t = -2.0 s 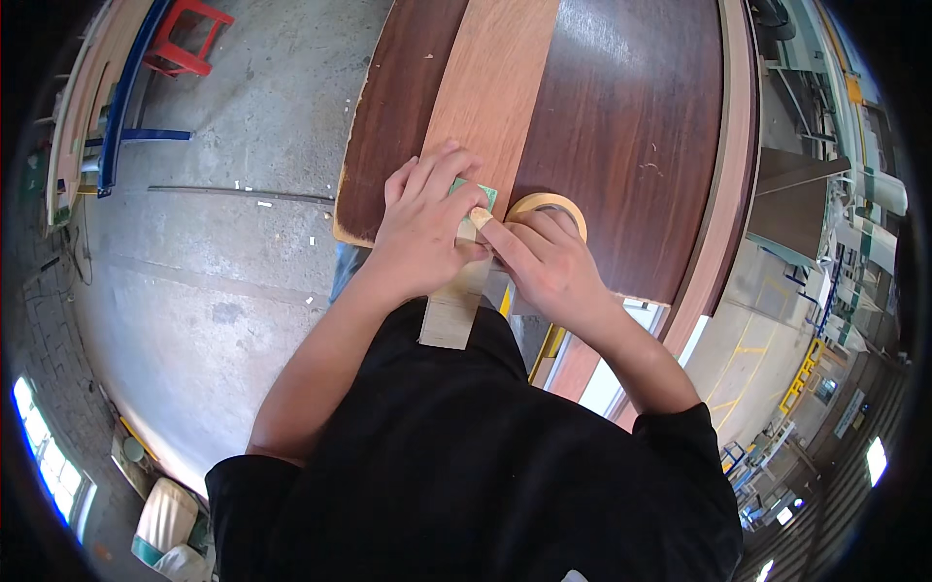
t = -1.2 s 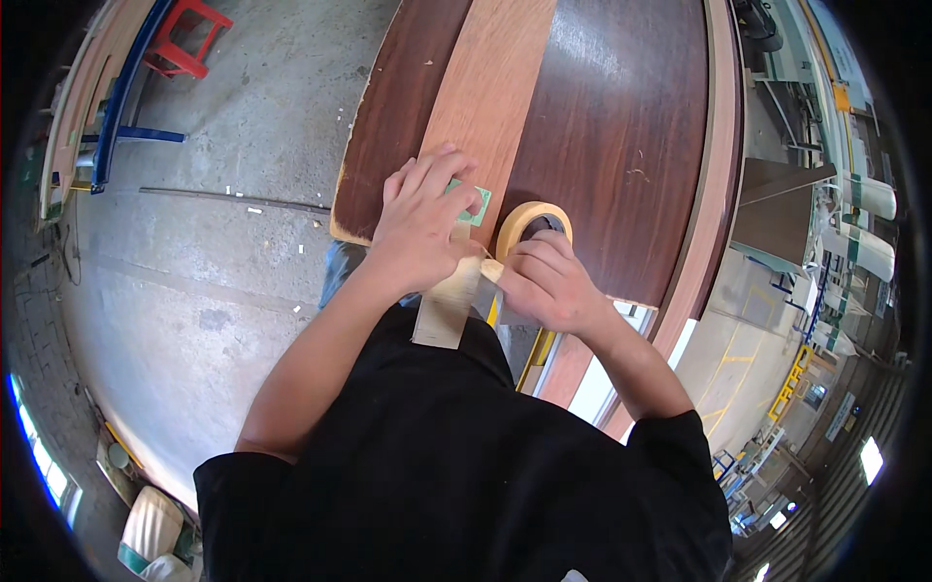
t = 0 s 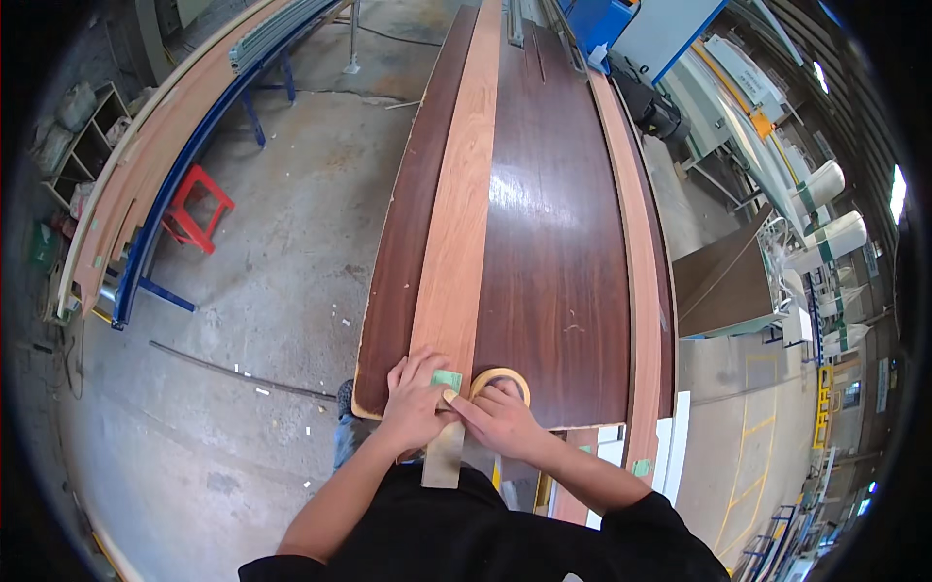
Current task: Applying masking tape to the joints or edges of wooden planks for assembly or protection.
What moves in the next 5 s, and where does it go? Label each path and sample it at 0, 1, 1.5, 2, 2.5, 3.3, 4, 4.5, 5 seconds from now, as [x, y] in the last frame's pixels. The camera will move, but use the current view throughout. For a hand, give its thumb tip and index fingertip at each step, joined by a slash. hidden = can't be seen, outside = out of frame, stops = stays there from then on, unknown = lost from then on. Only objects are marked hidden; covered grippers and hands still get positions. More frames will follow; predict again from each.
roll of masking tape: [501, 387] [538, 362] [537, 371] stops
long wooden plank with pale taped end piece: [460, 204] [454, 276] [456, 272] [464, 257] [471, 246] [450, 206] [462, 155] stops
long wooden plank with green label: [638, 240] [638, 240] [638, 240] [638, 240] [638, 240] [638, 240] [658, 360] [639, 405] [548, 504]
left hand: [454, 417]/[452, 387] [458, 407]/[447, 394] [430, 407]/[439, 389] [416, 449]/[431, 427] [404, 435]/[406, 410] [389, 416]/[393, 399] [494, 447]/[488, 416] [599, 433]/[599, 433] [511, 570]/[513, 563]
right hand: [468, 415]/[450, 393] [509, 379]/[503, 357] [435, 429]/[473, 376] [456, 404]/[490, 366] [468, 416]/[503, 390] [423, 443]/[460, 402] [601, 498]/[639, 473] outside outside

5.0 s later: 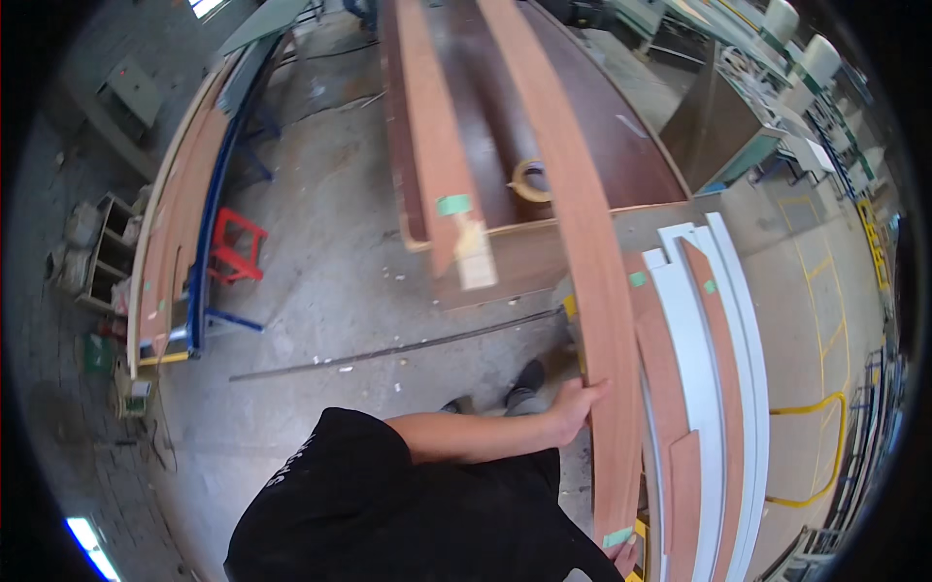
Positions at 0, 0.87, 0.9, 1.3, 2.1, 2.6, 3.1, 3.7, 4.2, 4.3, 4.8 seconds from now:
long wooden plank with green label: [594, 262] [233, 394] [226, 398] [177, 384] [135, 372] [123, 344] [129, 271] [136, 276] [160, 272] [160, 269] [167, 234]
stack of wooden planks: [175, 211] [175, 211] [175, 211] [175, 211] [175, 211] [175, 211] [175, 211] [175, 211] [167, 249] [164, 248] [159, 217]
left hand: [606, 377]/[608, 379] [276, 509]/[292, 498] [268, 508]/[284, 498] [198, 467]/[212, 462] [141, 389]/[151, 389] [128, 353]/[137, 354] [129, 294]/[135, 293] [133, 329]/[135, 321] [148, 297]/[143, 283] [148, 295]/[143, 281] [152, 266]/[149, 253]
right hand: [625, 539]/[627, 532] outside outside outside [167, 509]/[165, 498] [134, 465]/[133, 454] [119, 365]/[117, 351] [128, 307]/[128, 292] [155, 392]/[164, 394] [154, 388]/[164, 391] [155, 347]/[164, 351]

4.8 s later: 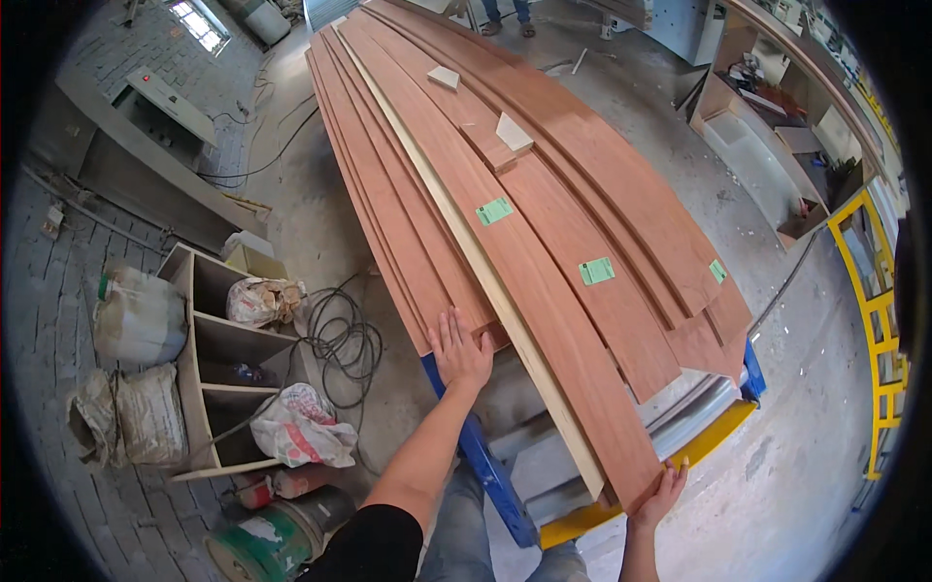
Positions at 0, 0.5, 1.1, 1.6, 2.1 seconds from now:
long wooden plank with green label: [510, 244] [418, 23] stops
stack of wooden planks: [521, 196] [451, 123] [437, 9] stops
left hand: [483, 336]/[452, 310] [418, 206]/[395, 191] [469, 470]/[459, 448] [599, 529]/[587, 517] [755, 322]/[744, 312]
right hand: [671, 471]/[683, 459] [589, 494]/[601, 483] [652, 552]/[652, 541] [785, 485]/[783, 475] [846, 379]/[843, 380]

